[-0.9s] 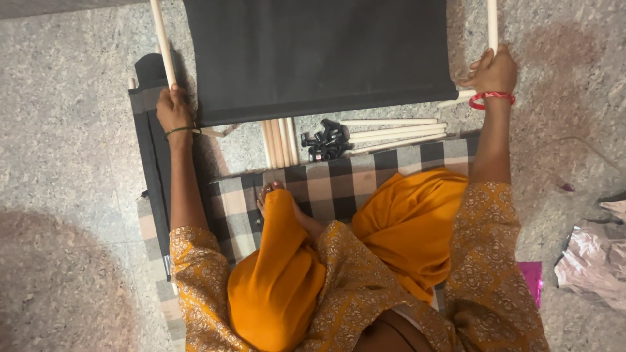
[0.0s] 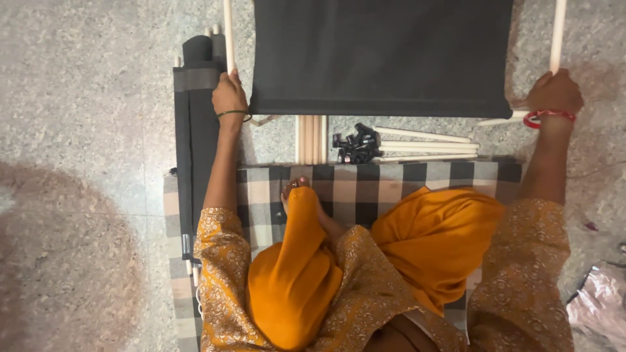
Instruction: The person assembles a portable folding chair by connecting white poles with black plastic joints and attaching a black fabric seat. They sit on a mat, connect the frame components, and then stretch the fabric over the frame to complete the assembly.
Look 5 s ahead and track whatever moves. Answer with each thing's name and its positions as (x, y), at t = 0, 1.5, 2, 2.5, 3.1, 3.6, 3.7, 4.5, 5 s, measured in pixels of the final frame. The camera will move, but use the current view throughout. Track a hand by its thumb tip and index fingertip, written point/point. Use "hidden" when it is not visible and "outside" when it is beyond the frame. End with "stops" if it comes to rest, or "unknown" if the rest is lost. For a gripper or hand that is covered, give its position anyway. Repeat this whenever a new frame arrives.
white pole frame with black fabric seat: (381, 33) (393, 44) (397, 32) (395, 34) (395, 24) (390, 30) (389, 31) (386, 28) (388, 26)
left hand: (234, 70)/(235, 84) outside outside outside (249, 50)/(218, 21) (248, 96)/(226, 65) (243, 93)/(228, 64) (233, 71)/(241, 85) (233, 70)/(240, 84)
right hand: (548, 72)/(555, 79) outside outside outside (446, 149)/(440, 128) (418, 321)/(413, 326) (416, 331)/(405, 337) (393, 107)/(386, 87) (400, 103)/(393, 86)

